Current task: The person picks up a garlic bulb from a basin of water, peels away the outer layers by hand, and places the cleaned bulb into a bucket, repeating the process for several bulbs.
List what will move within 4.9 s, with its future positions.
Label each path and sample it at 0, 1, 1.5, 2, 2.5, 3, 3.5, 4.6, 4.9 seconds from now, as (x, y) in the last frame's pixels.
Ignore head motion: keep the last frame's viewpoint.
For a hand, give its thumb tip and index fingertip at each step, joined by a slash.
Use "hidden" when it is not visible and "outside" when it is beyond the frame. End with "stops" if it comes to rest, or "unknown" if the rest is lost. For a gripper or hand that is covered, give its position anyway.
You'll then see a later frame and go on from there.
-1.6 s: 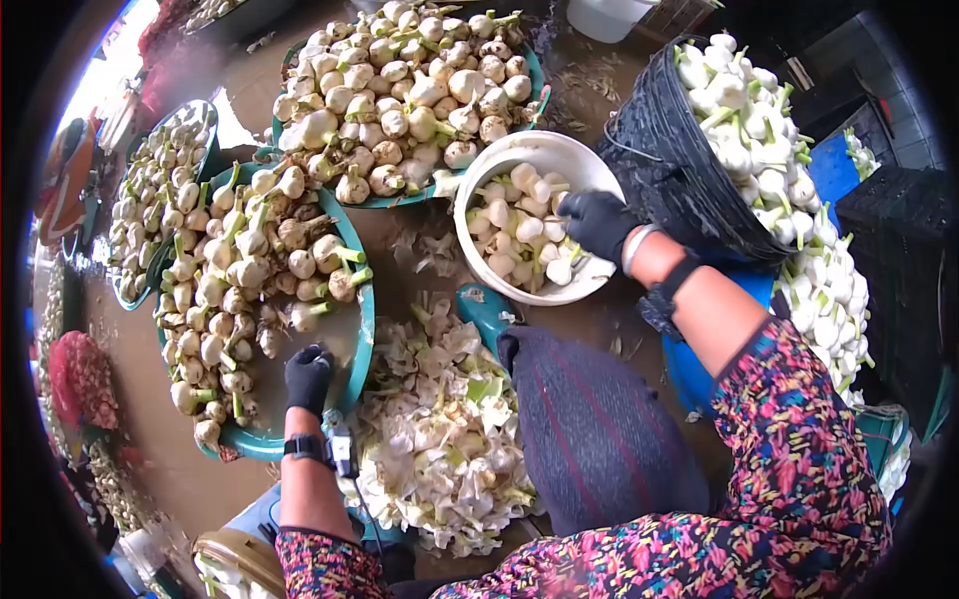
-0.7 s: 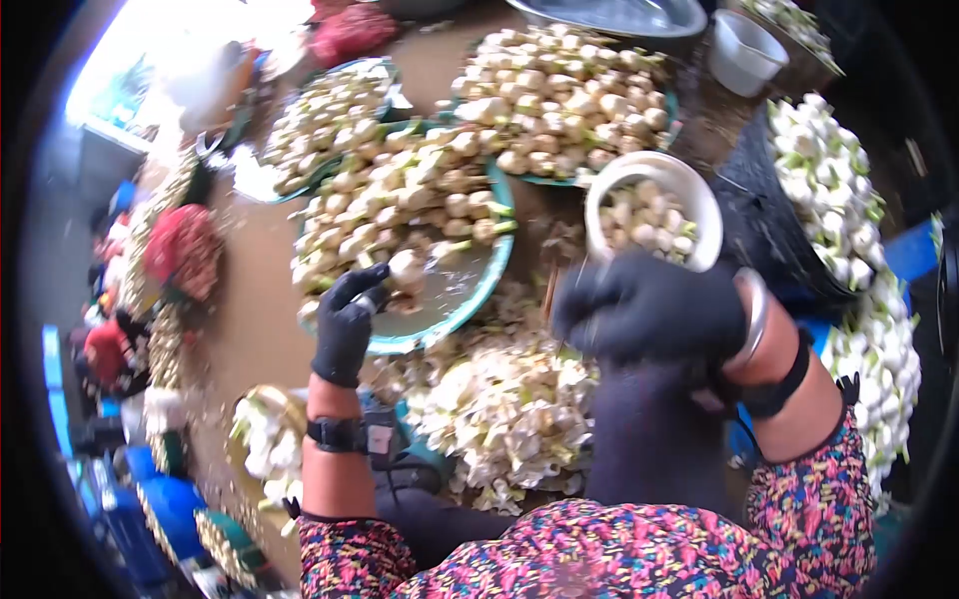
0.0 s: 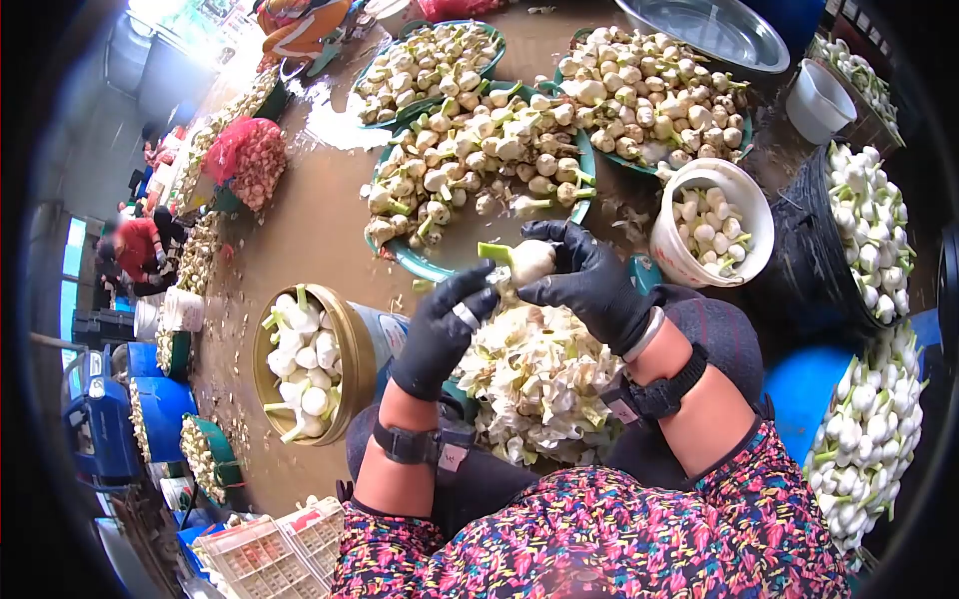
garlic bulb with green stem: (532, 262) (503, 296) (503, 293) (476, 278) (507, 280) (497, 333) (440, 277) (350, 298) hidden
left hand: (495, 303)/(496, 275) (466, 300)/(477, 280) (477, 306)/(482, 272) (449, 299)/(453, 281) (478, 297)/(483, 268) (469, 297)/(465, 257) (401, 281)/(417, 284) (325, 330)/(325, 302) (255, 350)/(256, 346)
right hand: (528, 289)/(528, 234) (509, 268)/(487, 286) (508, 276)/(486, 283) (516, 379)/(504, 349) (499, 306)/(507, 253) (502, 302)/(487, 326) (505, 339)/(485, 335) (491, 348)/(490, 342) (502, 358)/(517, 350)

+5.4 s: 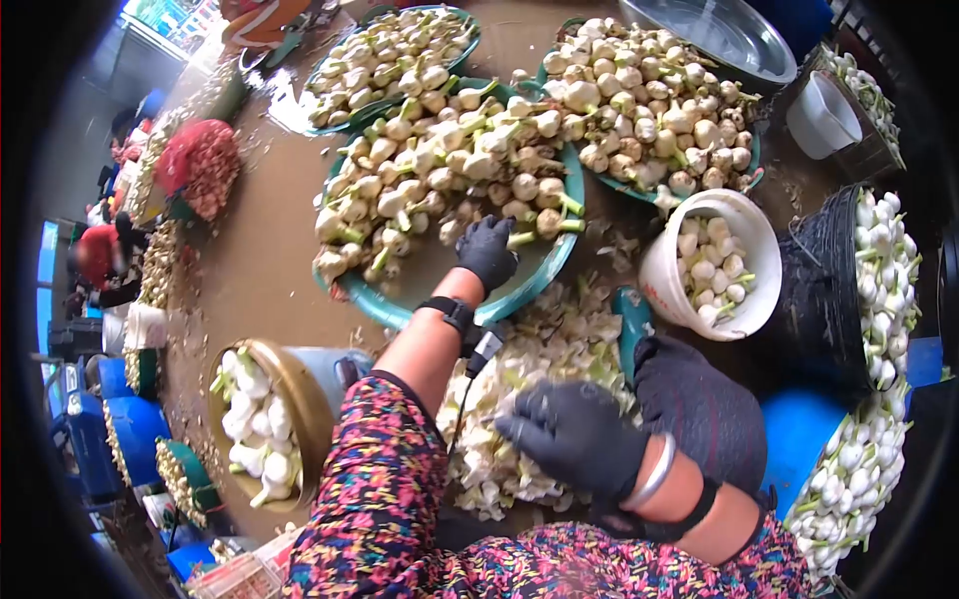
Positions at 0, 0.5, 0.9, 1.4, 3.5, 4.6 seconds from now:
garlic bulb with green stem: (511, 240) (513, 288) (500, 361) (504, 356) (396, 349) (293, 449)
left hand: (511, 259)/(509, 224) (497, 291)/(506, 271) (462, 384)/(469, 354) (471, 405)/(474, 378) (360, 383)/(374, 355) (252, 494)/(262, 480)
right hand: (506, 432)/(524, 430) (517, 384)/(559, 285) (485, 417)/(495, 342) (495, 399)/(507, 335) (543, 396)/(542, 387) (430, 479)/(431, 464)

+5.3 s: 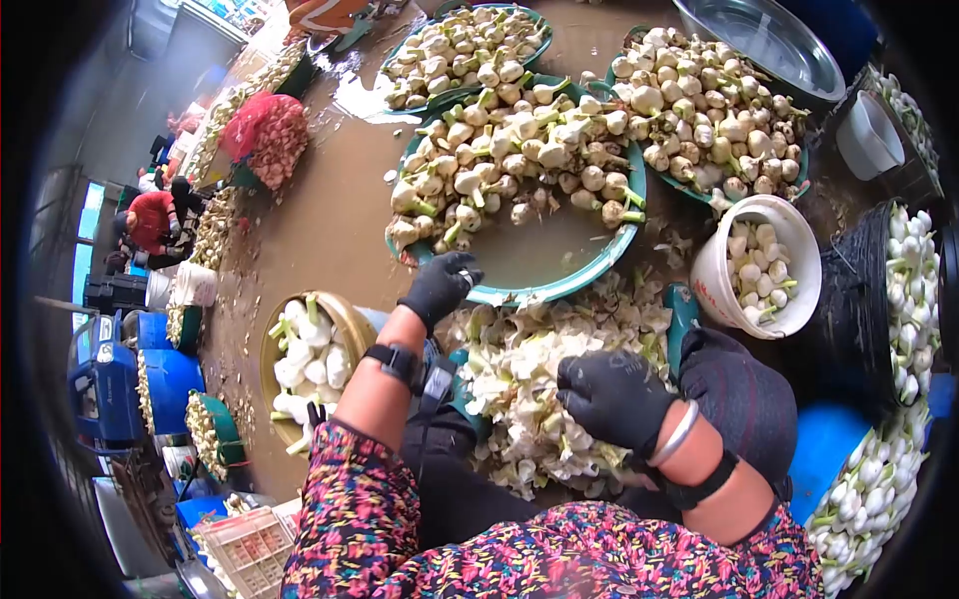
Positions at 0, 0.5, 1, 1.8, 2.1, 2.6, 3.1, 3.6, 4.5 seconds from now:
garlic bulb with green stem: hidden (487, 240) (543, 349) (552, 365) (570, 345) (557, 362) (560, 367) (551, 365) (498, 340)
left hand: (479, 278)/(472, 260) (464, 246)/(466, 241) (511, 353)/(513, 319) (504, 364)/(519, 344) (512, 368)/(526, 331) (512, 372)/(522, 344) (495, 366)/(498, 314) (527, 368)/(526, 349) (466, 348)/(476, 323)
right hand: (568, 392)/(565, 387) (559, 356)/(565, 301) (521, 389)/(549, 303) (558, 356)/(538, 338) (563, 354)/(560, 311) (562, 361)/(548, 328) (559, 376)/(537, 339) (536, 389)/(549, 321) (538, 412)/(526, 392)

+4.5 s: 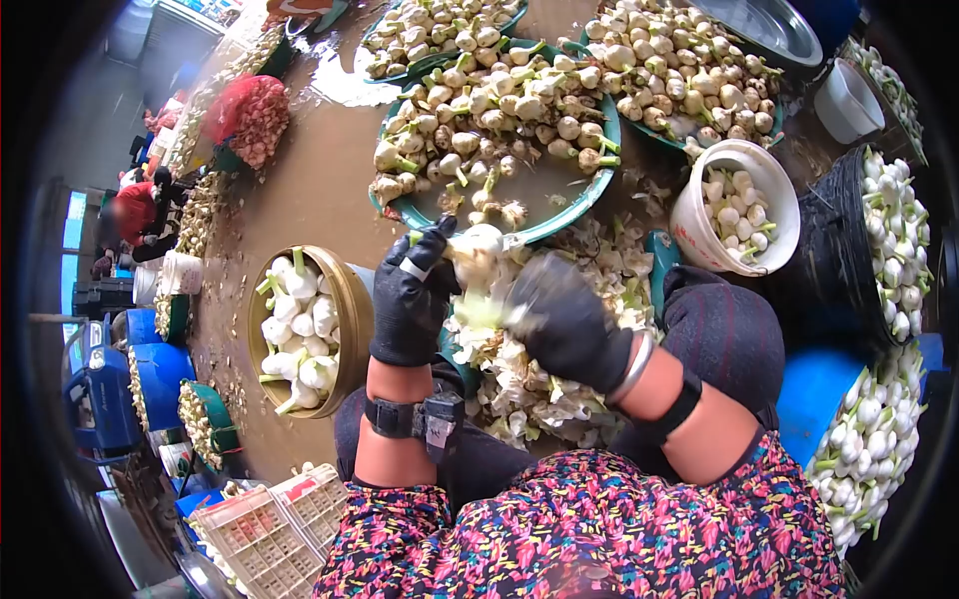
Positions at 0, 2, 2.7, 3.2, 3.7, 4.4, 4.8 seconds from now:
large garlic bulb with green stem: (512, 213) (512, 213) (512, 213) (522, 202) (533, 240) (550, 271) (542, 344)
left hand: (450, 259)/(458, 232) (476, 266)/(478, 243) (364, 248)/(371, 239) (504, 209)/(511, 202) (492, 239)/(506, 220) (499, 277)/(510, 246) (508, 295)/(511, 263)
right hand: (523, 318)/(510, 301) (537, 342)/(542, 333) (524, 284)/(528, 276) (541, 263)/(545, 249) (516, 276)/(526, 206) (535, 290)/(539, 217) (545, 275)/(513, 309)

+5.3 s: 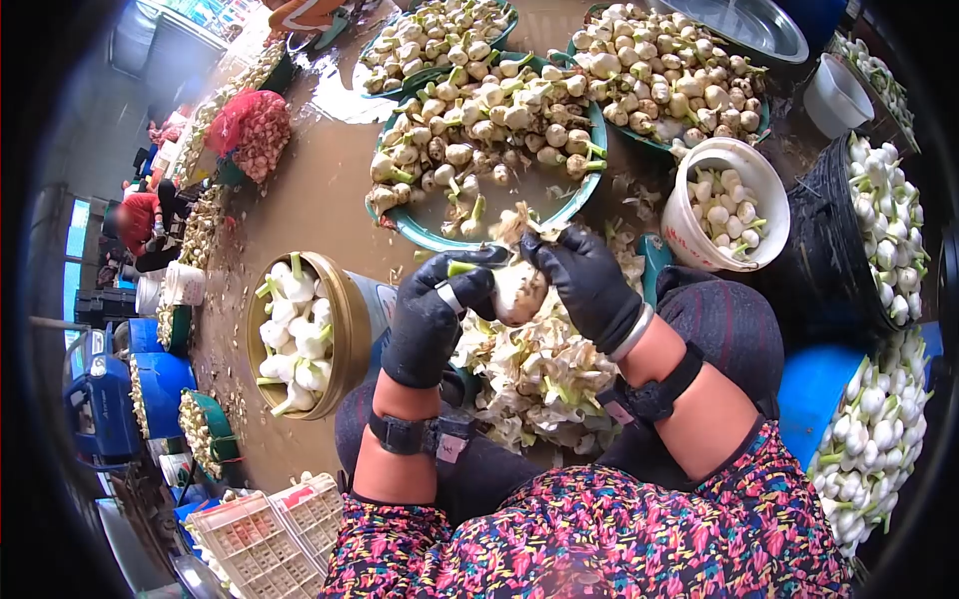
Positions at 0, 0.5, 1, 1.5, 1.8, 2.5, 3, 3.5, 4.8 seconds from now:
large garlic bulb with green stem: (517, 292) (471, 258) (478, 254) (242, 337) (247, 341) (258, 350) stops
garlic bulb with green stem: hidden hidden hidden hidden hidden (484, 199) (507, 259) (523, 257) (524, 310)
left hand: (475, 281)/(488, 258) (433, 258)/(453, 239) (466, 282)/(469, 259) (239, 349)/(238, 338) (277, 306)/(278, 292) (474, 191)/(478, 194) (475, 262)/(487, 252) (488, 267)/(497, 256) (495, 288)/(504, 271)
right hand: (524, 264)/(519, 258) (511, 330)/(527, 287) (560, 247)/(546, 242) (523, 335)/(520, 298) (516, 321)/(528, 312) (525, 280)/(528, 236) (492, 286)/(494, 230) (519, 256)/(512, 232) (522, 264)/(504, 293)

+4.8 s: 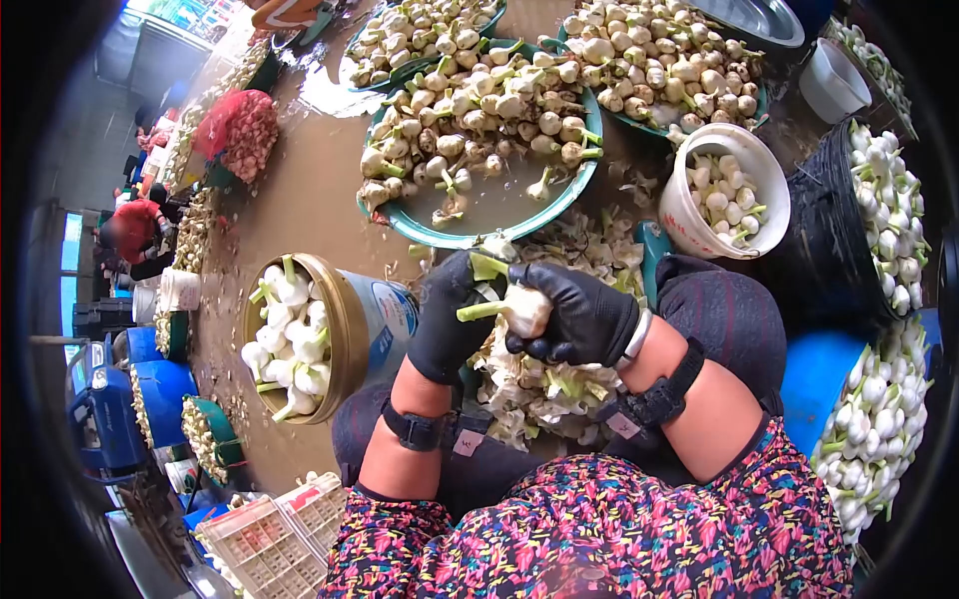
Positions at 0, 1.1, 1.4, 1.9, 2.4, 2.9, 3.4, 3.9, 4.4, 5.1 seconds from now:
garlic bulb with green stem: (524, 310) (500, 263) (503, 280) (483, 255) (458, 282) hidden hidden hidden hidden hidden
garlic bulb with green stem: hidden hidden hidden hidden hidden hidden hidden (487, 211) (502, 251) (505, 251)
left hand: (494, 287)/(502, 270) (472, 273)/(478, 254) (487, 273)/(487, 257) (454, 266)/(468, 245) (420, 289)/(433, 286) (278, 310)/(282, 302) (471, 197)/(469, 178) (462, 209)/(474, 199) (468, 279)/(477, 249) (467, 268)/(479, 241)
right hand: (522, 263)/(503, 293) (520, 284)/(522, 242) (525, 290)/(520, 266) (555, 291)/(554, 282) (520, 262)/(526, 262) (529, 288)/(543, 290) (547, 294)/(524, 279) (522, 278)/(530, 193) (497, 277)/(495, 226) (499, 262)/(495, 232)

